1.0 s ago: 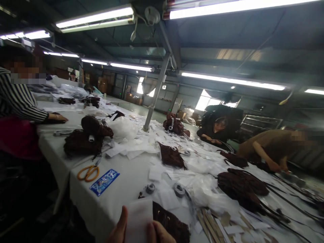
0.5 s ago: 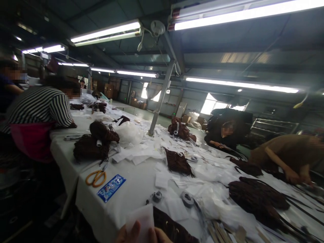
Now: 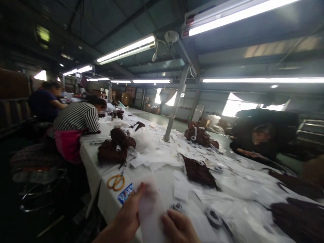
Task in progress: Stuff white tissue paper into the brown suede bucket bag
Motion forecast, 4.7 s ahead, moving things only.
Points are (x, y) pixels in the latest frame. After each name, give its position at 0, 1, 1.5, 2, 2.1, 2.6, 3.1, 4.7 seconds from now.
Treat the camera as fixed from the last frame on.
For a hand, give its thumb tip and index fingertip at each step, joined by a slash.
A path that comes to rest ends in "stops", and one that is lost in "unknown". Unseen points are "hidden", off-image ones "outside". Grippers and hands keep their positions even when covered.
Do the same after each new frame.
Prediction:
white tissue paper sheet: (151, 209) outside outside outside outside outside outside hidden
left hand: (147, 182)/(153, 185) (158, 241)/outside outside (143, 211)/(144, 220) (146, 228)/(145, 238) (143, 224)/(140, 235) (159, 236)/outside (198, 186)/(199, 184)
right hand: (161, 214)/(162, 230) (158, 240)/outside outside (163, 242)/outside (161, 240)/outside outside outside (217, 196)/(220, 201)

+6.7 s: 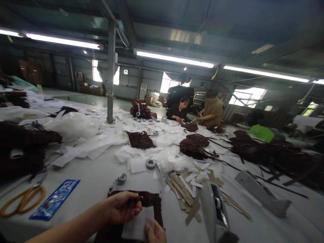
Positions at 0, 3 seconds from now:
small white tissue paper piece: (138, 224) (126, 207)
brown suede bucket bag: (133, 213) (128, 204)
left hand: (140, 193)/(140, 202) (128, 197)/(131, 204)

